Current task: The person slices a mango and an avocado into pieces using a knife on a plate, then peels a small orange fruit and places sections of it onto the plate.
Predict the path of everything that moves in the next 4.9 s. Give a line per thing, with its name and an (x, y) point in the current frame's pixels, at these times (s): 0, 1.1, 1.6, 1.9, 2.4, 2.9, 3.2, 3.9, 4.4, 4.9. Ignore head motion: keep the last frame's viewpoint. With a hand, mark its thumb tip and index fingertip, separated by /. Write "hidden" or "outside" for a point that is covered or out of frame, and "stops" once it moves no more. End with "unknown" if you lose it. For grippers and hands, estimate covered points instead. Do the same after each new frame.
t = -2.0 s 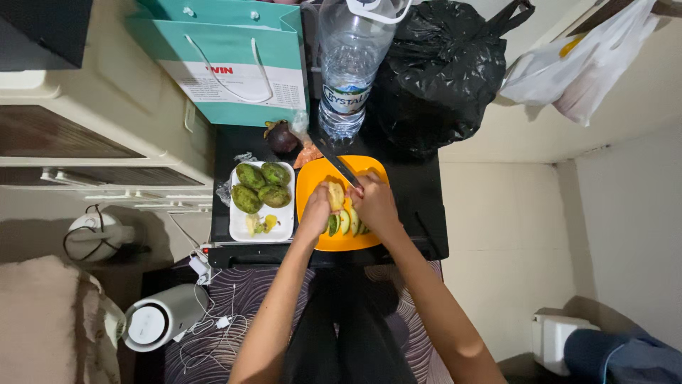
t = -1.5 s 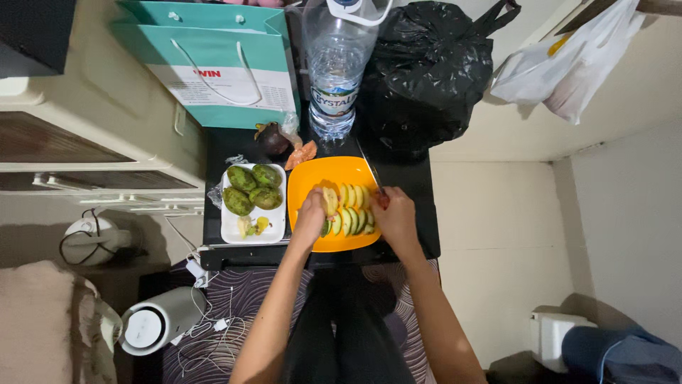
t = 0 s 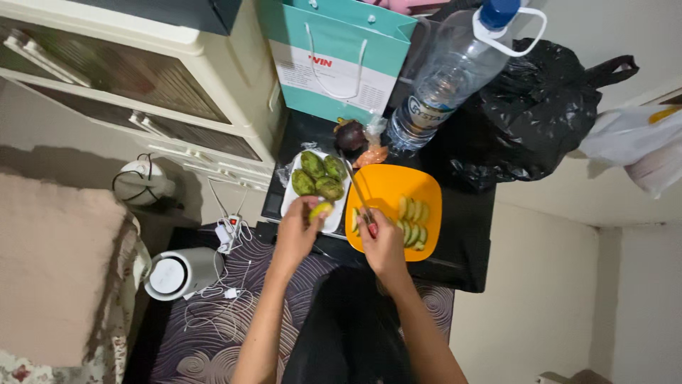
red-handled kitchen knife: (361, 199) (447, 209) (491, 209) (497, 210) (494, 213) (519, 218) (533, 219) (533, 219) (533, 219) hidden
small clear plastic bag of orange seasoning: (373, 148) (373, 148) (377, 143) (378, 139) (402, 193) (411, 209) (415, 213) (397, 199) (381, 185) (389, 186)
left hand: (322, 212)/(315, 201) (370, 154)/(358, 144) (373, 144)/(367, 140) (386, 143)/(377, 139) (411, 197)/(403, 199) (418, 213)/(410, 216) (416, 217)/(411, 217) (396, 202)/(392, 199) (389, 189)/(387, 189) (380, 188)/(381, 187)
right hand: (359, 217)/(365, 210) (433, 227)/(453, 214) (456, 223)/(472, 215) (457, 227)/(472, 212) (454, 228)/(471, 219) (462, 226)/(474, 212) (452, 223)/(455, 210) (440, 206)/(442, 200) (399, 211)/(399, 206) (431, 182)/(433, 177)

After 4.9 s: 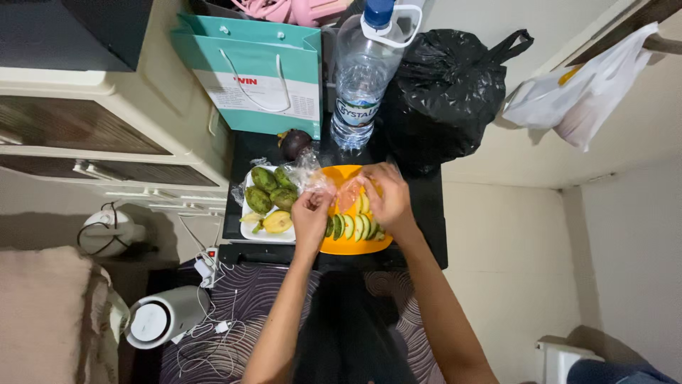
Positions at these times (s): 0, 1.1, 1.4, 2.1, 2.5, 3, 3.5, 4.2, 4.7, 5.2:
red-handled kitchen knife: hidden hidden hidden (423, 199) (411, 249) (408, 252) (389, 234) (368, 226) (369, 217) (368, 208)
small clear plastic bag of orange seasoning: (334, 190) (349, 197) (350, 194) (355, 201) (347, 208) (347, 213) (357, 222) (351, 231) (356, 222) (356, 220)
left hand: (329, 194)/(329, 193) (354, 192)/(346, 190) (349, 188)/(345, 182) (356, 195)/(352, 192) (350, 203)/(350, 196) (350, 205)/(347, 202) (359, 219)/(357, 213) (353, 227)/(351, 222) (360, 219)/(360, 219) (356, 220)/(359, 214)
right hand: (363, 177)/(364, 172) (364, 180)/(365, 175) (382, 180)/(380, 169) (410, 229)/(426, 203) (414, 268)/(414, 227) (409, 269)/(412, 235) (396, 246)/(401, 207) (377, 236)/(363, 218) (371, 230)/(365, 210) (367, 225)/(362, 204)

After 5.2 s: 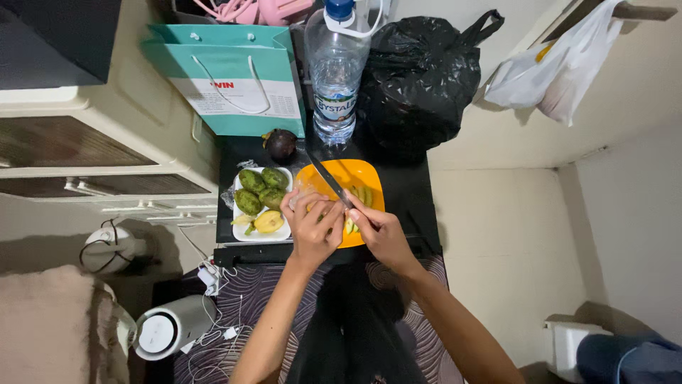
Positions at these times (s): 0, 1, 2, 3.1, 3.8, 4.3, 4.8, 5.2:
red-handled kitchen knife: (341, 194) (390, 233) (373, 229) (363, 215) (367, 210) (399, 197) (395, 193) (390, 200)
small clear plastic bag of orange seasoning: (339, 210) (333, 203) (330, 206) (336, 189) (340, 191) (337, 192) (352, 201) (355, 199)
left hand: (340, 210)/(342, 205) (329, 199)/(330, 191) (325, 194)/(327, 191) (334, 177)/(336, 172) (339, 182)/(340, 179) (329, 187)/(330, 186) (348, 194)/(346, 194) (352, 197)/(350, 195)
right hand: (352, 215)/(347, 195) (396, 254)/(400, 203) (378, 251)/(386, 209) (362, 234)/(376, 204) (364, 228)/(382, 197) (395, 215)/(416, 189) (390, 211)/(406, 198) (400, 201)/(413, 184)

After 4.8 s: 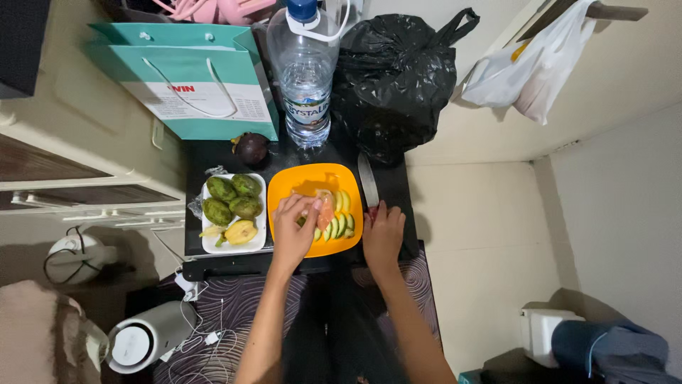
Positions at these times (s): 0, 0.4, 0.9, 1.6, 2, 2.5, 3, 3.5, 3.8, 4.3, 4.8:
small clear plastic bag of orange seasoning: (324, 209) (327, 207) (303, 217) (277, 233) (276, 235) (192, 251) (184, 270) (195, 262) (226, 237) (281, 167) (288, 167)
left hand: (320, 203)/(318, 202) (324, 206)/(322, 203) (303, 214)/(298, 212) (270, 229)/(271, 222) (270, 239)/(274, 232) (180, 246)/(180, 241) (173, 266)/(173, 262) (180, 261)/(184, 253) (217, 236)/(216, 229) (271, 195)/(290, 183) (285, 189)/(257, 159)
right hand: (367, 215)/(382, 201) (375, 206)/(388, 188) (297, 204)/(306, 201) (287, 196)/(286, 205) (306, 189)/(307, 186) (247, 234)/(239, 232) (220, 240)/(211, 231) (208, 232)/(226, 231) (251, 211)/(234, 239) (307, 159)/(296, 161) (300, 171)/(300, 147)

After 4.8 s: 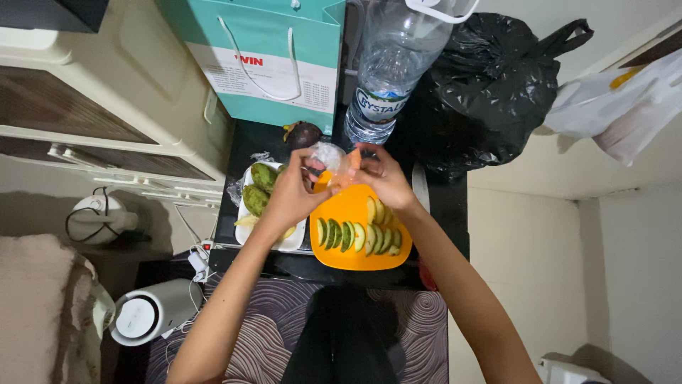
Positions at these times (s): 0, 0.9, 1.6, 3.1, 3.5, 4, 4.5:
small clear plastic bag of orange seasoning: (342, 166) (332, 181) (331, 183) (327, 180) stops
left hand: (337, 189)/(314, 152) (332, 183)/(333, 176) (328, 185)/(330, 182) (323, 180)/(325, 175) (322, 183)/(327, 173) (322, 180)/(326, 176) (328, 184)/(327, 168)
right hand: (353, 172)/(356, 148) (352, 176)/(350, 166) (351, 178)/(349, 168) (344, 171)/(346, 152) (345, 172)/(344, 166) (339, 169)/(339, 164) (341, 173)/(345, 167)

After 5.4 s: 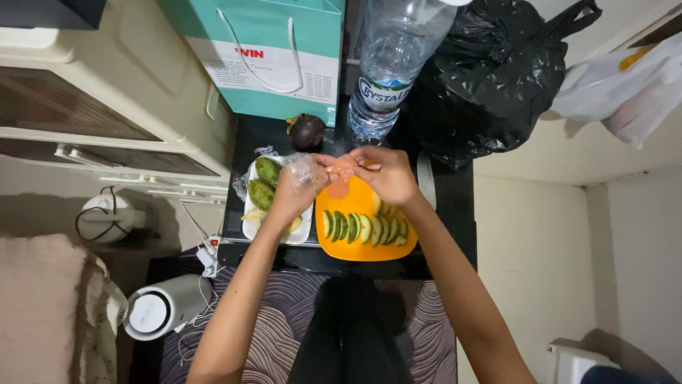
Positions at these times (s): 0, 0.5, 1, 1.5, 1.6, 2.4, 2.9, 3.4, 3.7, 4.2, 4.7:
small clear plastic bag of orange seasoning: (336, 169) (335, 167) (338, 163) (339, 163) (339, 162) (338, 161) (347, 153) (350, 152) (352, 154) (348, 158) (338, 154)
left hand: (335, 176)/(331, 167) (335, 173)/(332, 166) (338, 167)/(335, 161) (338, 169)/(331, 167) (338, 169)/(333, 166) (336, 170)/(331, 164) (345, 156)/(342, 146) (353, 151)/(350, 155) (352, 150)/(352, 156) (348, 151)/(349, 158) (337, 161)/(338, 154)
right hand: (350, 166)/(349, 155) (352, 168)/(351, 154) (352, 164)/(355, 150) (350, 164)/(352, 145) (351, 160)/(353, 142) (350, 162)/(353, 142) (364, 152)/(364, 132) (375, 162)/(366, 155) (388, 164)/(373, 154) (374, 162)/(374, 156) (366, 149)/(366, 144)

